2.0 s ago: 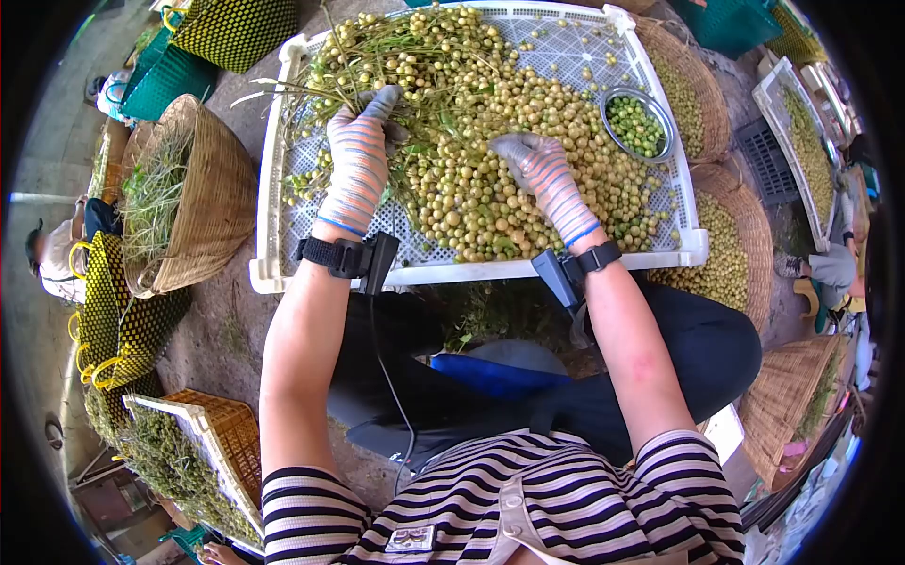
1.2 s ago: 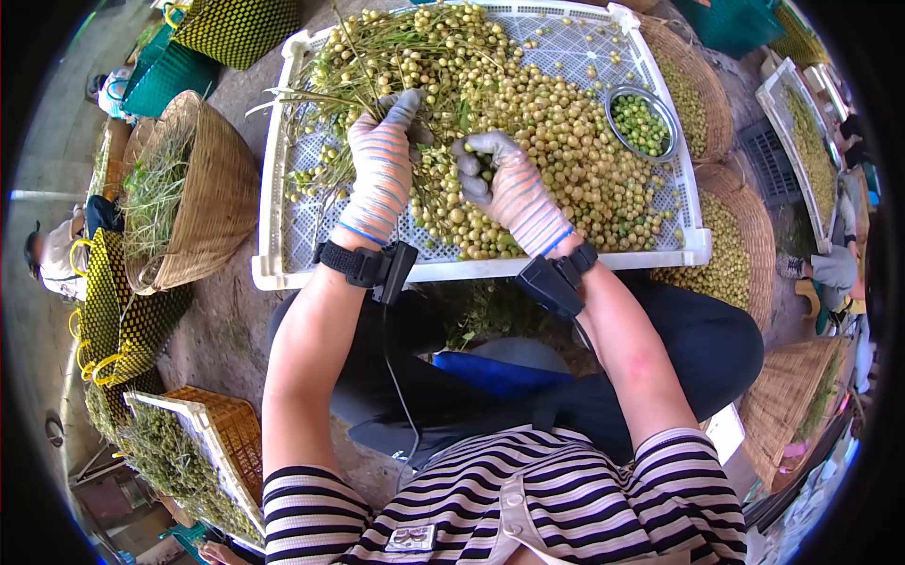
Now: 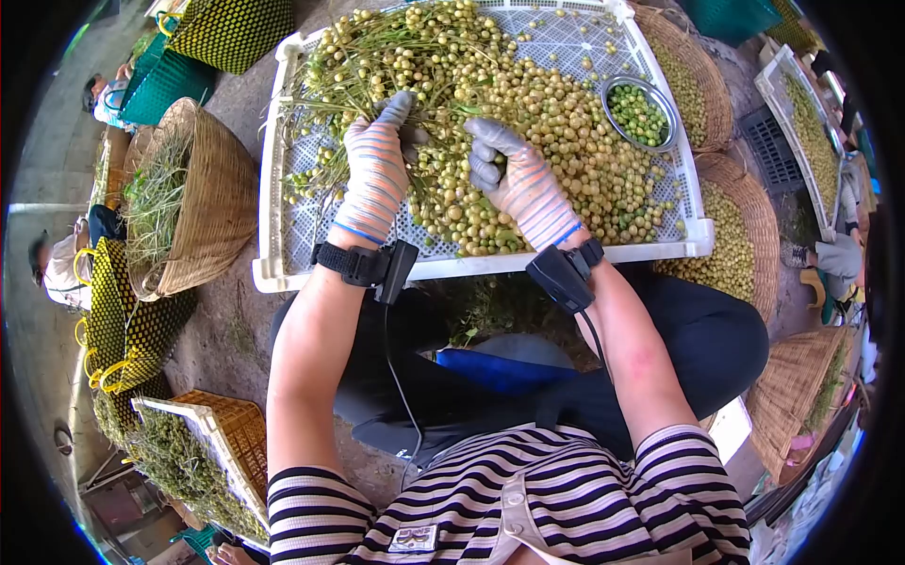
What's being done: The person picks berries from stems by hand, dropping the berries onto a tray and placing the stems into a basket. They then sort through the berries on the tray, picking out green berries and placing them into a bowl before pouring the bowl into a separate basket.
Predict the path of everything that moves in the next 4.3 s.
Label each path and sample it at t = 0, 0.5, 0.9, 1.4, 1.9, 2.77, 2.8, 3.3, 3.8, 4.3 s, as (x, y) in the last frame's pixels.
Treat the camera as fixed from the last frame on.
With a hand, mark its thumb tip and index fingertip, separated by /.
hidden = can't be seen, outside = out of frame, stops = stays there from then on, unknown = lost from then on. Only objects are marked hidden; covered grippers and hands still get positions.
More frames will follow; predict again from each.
left hand: (407, 99)/(406, 105) (391, 102)/(402, 116) (390, 101)/(400, 119) (391, 103)/(403, 120) (397, 105)/(406, 124) (387, 101)/(397, 117) (389, 100)/(397, 117) (382, 99)/(390, 119) (389, 102)/(397, 124) (397, 101)/(404, 118)
right hand: (485, 124)/(481, 140) (467, 152)/(461, 165) (453, 153)/(447, 146) (443, 156)/(439, 148) (434, 179)/(430, 168) (472, 138)/(457, 141) (472, 136)/(457, 140) (479, 139)/(463, 141) (441, 160)/(435, 141) (455, 147)/(454, 161)

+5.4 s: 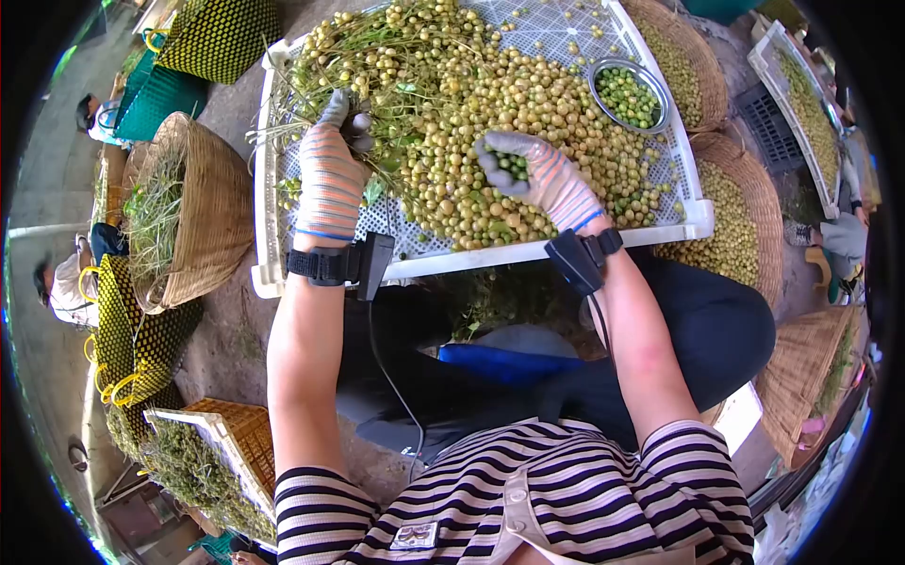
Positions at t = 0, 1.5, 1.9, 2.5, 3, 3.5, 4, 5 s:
bunch of berry stems: (320, 123) (335, 110) (336, 106) (332, 104) (305, 111) (318, 114) (322, 109) (343, 111)
left hand: (342, 95)/(352, 101) (371, 89)/(379, 101) (373, 88)/(379, 92) (370, 91)/(375, 97) (340, 91)/(348, 93) (360, 92)/(361, 93) (362, 92)/(361, 91) (377, 91)/(379, 92)
right hand: (494, 134)/(482, 150) (488, 119)/(482, 124) (496, 149)/(505, 157) (487, 174)/(505, 197) (462, 149)/(446, 150) (493, 117)/(483, 114) (474, 115)/(475, 136) (614, 76)/(615, 67)

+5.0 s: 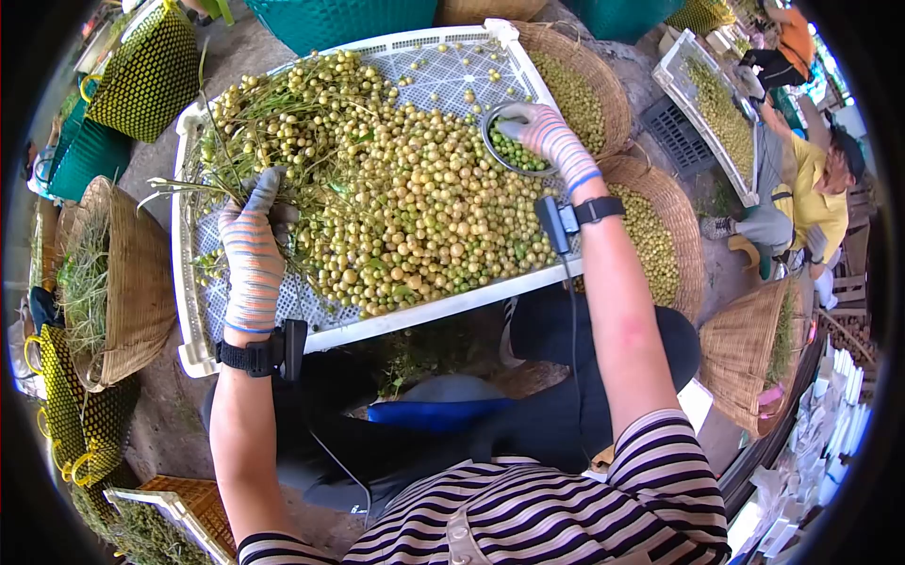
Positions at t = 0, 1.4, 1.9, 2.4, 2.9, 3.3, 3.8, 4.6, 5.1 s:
small steel bowl: (520, 140) (597, 155) (669, 414) (695, 406) (581, 120) (515, 99) (501, 122) (491, 142) (491, 142)
left hand: (270, 176)/(272, 175) (200, 421)/(193, 407) (193, 301)/(183, 260) (304, 306)/(311, 269) (352, 312)/(332, 255) (415, 262)/(386, 194) (428, 170)/(423, 124) (289, 245)/(278, 233) (284, 216)/(280, 213)
right hand: (507, 123)/(508, 112) (648, 174)/(634, 174) (690, 418)/(689, 421) (717, 418)/(719, 418) (629, 125)/(626, 133) (554, 108)/(550, 118) (538, 128)/(541, 140) (334, 211)/(330, 186) (338, 180)/(328, 171)

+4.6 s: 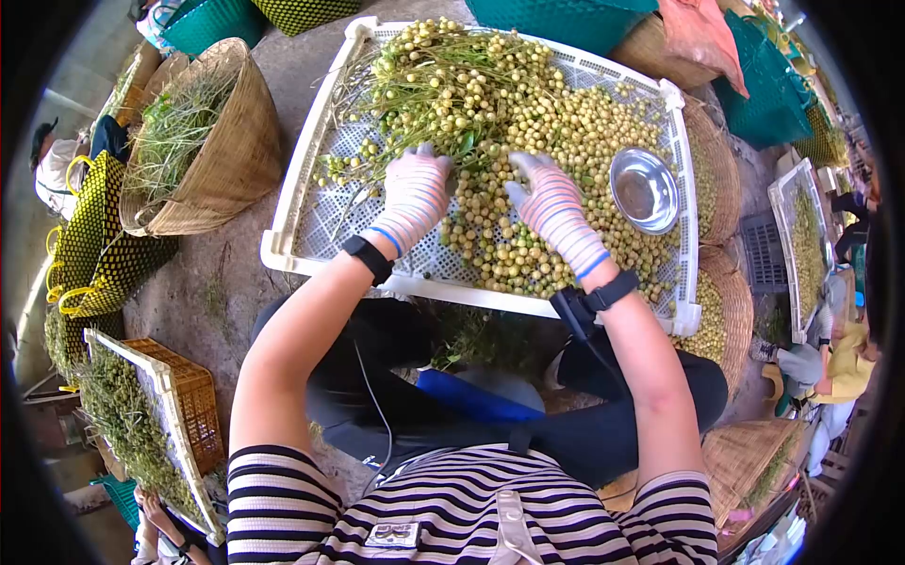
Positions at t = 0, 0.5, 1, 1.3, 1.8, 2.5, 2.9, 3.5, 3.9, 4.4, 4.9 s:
berry sprig with a green leaf: (450, 158) (461, 153) (481, 171) (481, 194) (482, 200) (501, 229) (479, 230) (478, 231) (488, 228) (476, 199) (472, 198)
left hand: (445, 189)/(439, 173) (458, 161)/(455, 157) (476, 179)/(475, 174) (475, 195)/(476, 190) (474, 203)/(478, 197) (495, 233)/(504, 226) (486, 240)/(495, 235) (482, 249)/(494, 246) (478, 236)/(484, 231) (472, 192)/(473, 191) (469, 193)/(472, 191)
right hand: (512, 182)/(515, 158) (525, 157)/(517, 145) (522, 184)/(524, 172) (546, 184)/(543, 174) (523, 197)/(523, 194) (514, 234)/(502, 218) (492, 245)/(492, 237) (495, 247)/(490, 233) (509, 224)/(507, 213) (538, 220)/(534, 208) (513, 234)/(518, 214)

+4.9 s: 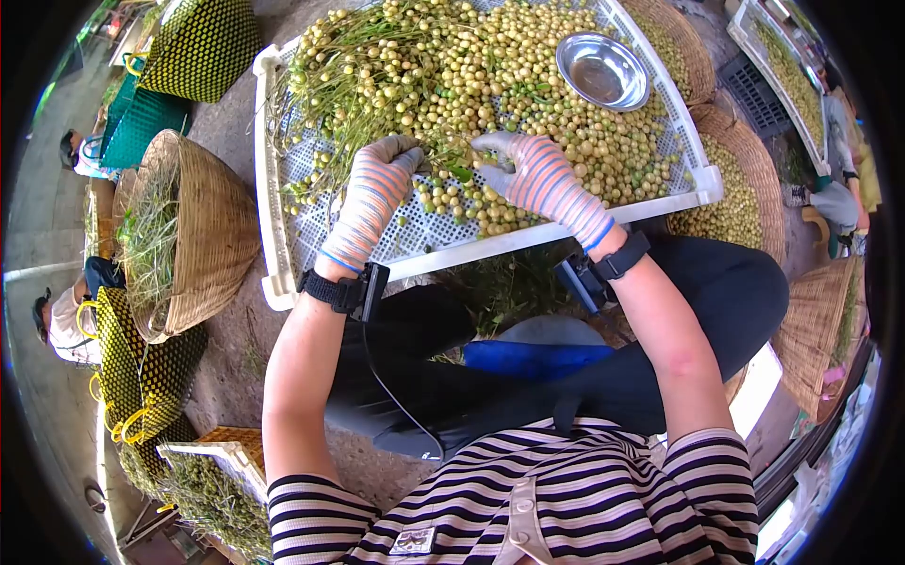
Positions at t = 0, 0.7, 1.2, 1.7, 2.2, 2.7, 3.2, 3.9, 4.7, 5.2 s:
berry sprig with a green leaf: (431, 155) (439, 147) (470, 170) (468, 156) (446, 140) (453, 141) (468, 152) (449, 143) hidden hidden
left hand: (419, 151)/(424, 148) (429, 158)/(431, 146) (451, 178)/(460, 167) (444, 162)/(449, 150) (431, 134)/(438, 136) (439, 140)/(445, 143) (453, 148)/(458, 150) (434, 140)/(443, 143) (224, 342)/(222, 330) (379, 405)/(369, 377)
right hand: (484, 170)/(481, 148) (493, 135)/(486, 151) (500, 174)/(486, 172) (553, 59)/(552, 61) (479, 166)/(472, 157) (466, 171)/(477, 158) (515, 144)/(496, 87) (520, 116)/(530, 100) (628, 87)/(633, 83) (656, 70)/(645, 59)

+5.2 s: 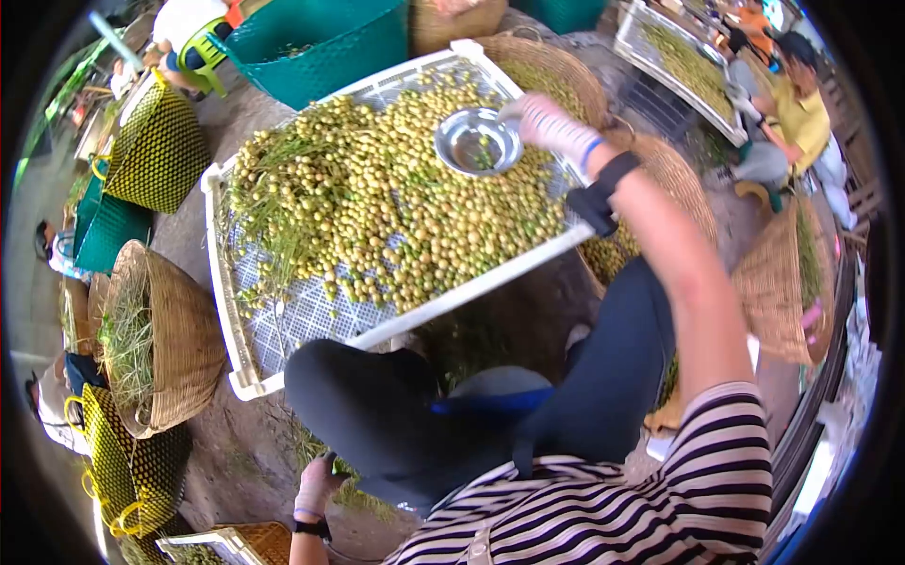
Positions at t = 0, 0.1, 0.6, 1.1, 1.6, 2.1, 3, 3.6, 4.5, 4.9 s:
left hand: (350, 477)/(338, 454) (346, 481)/(333, 459) (259, 329)/(249, 293) (723, 313)/(712, 301) (712, 333)/(709, 336) (682, 320)/(679, 322) (690, 322)/(685, 323) (695, 376)/(689, 373) (693, 378)/(692, 378) (696, 353)/(690, 345)
right hand: (515, 126)/(504, 118) (497, 136)/(487, 130) (451, 143)/(456, 127) (686, 368)/(686, 360) (672, 376)/(671, 375) (657, 386)/(666, 370) (680, 398)/(680, 400) (691, 376)/(687, 377) (692, 394)/(691, 388) (685, 426)/(685, 424)

